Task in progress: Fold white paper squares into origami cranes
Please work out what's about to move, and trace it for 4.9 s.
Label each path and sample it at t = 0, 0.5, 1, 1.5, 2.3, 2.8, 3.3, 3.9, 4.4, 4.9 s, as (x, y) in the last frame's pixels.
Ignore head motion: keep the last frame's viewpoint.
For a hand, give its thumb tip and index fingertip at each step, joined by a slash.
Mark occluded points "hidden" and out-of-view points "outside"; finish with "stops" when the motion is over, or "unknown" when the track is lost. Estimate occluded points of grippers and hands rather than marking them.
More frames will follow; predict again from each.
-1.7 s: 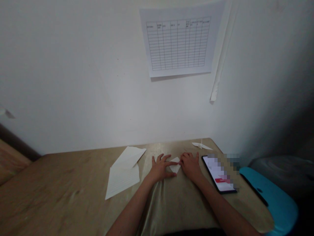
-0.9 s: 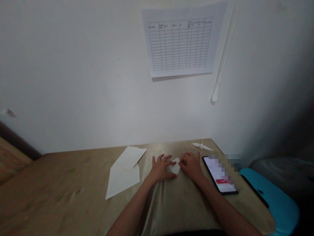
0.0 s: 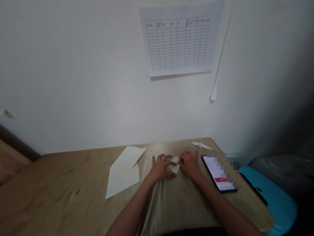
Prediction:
right hand: (180, 160)/(180, 163) (180, 160)/(180, 162) (179, 169)/(179, 163) (179, 167)/(180, 160) (182, 159)/(180, 160) (182, 160)/(180, 160) (180, 166)/(181, 161) (178, 175)/(180, 161) (180, 169)/(180, 161) (182, 161)/(181, 160)

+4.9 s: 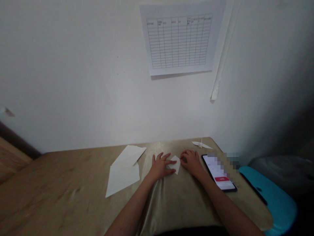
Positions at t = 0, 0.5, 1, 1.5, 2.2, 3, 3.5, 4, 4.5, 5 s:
left hand: (174, 173)/(176, 163) (175, 172)/(176, 162) (176, 174)/(176, 162) (169, 170)/(172, 163) (172, 165)/(172, 164) (172, 162)/(172, 162) (173, 162)/(172, 162) (172, 163)/(172, 162) (175, 165)/(173, 164) (175, 165)/(174, 164)
right hand: (182, 160)/(181, 159) (182, 159)/(181, 158) (180, 165)/(178, 163) (181, 165)/(177, 162) (177, 169)/(177, 166) (181, 165)/(176, 161) (182, 165)/(176, 161) (181, 166)/(175, 163) stops

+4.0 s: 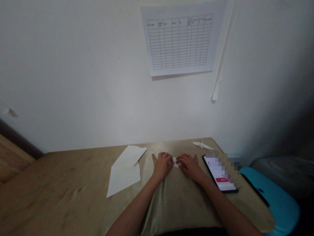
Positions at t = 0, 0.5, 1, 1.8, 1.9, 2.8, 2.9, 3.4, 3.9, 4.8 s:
left hand: (173, 163)/(173, 163) (175, 166)/(174, 165) (176, 166)/(174, 164) (173, 165)/(173, 163) (172, 165)/(173, 163) (172, 165)/(174, 162) (172, 164)/(174, 160) (172, 164)/(173, 162) (174, 170)/(174, 161) (175, 172)/(174, 163)
right hand: (182, 166)/(176, 163) (181, 166)/(177, 166) (180, 166)/(177, 165) (183, 169)/(176, 167) (184, 169)/(176, 167) (185, 172)/(178, 162) (184, 172)/(178, 163) (183, 166)/(178, 164) stops

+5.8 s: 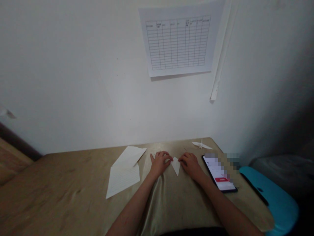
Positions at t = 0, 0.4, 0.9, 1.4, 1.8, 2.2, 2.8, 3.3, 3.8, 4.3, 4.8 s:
left hand: (171, 162)/(173, 160) (172, 164)/(173, 161) (175, 172)/(173, 161) (176, 178)/(173, 161) (173, 166)/(172, 162) (173, 168)/(172, 157) stops
right hand: (181, 162)/(178, 161) (181, 164)/(179, 161) (179, 172)/(178, 161) (179, 177)/(178, 160) (180, 165)/(179, 160) (180, 165)/(179, 161) (180, 165)/(177, 159) (179, 162)/(179, 160) (179, 162)/(179, 161) (182, 164)/(180, 165) (183, 165)/(178, 164)

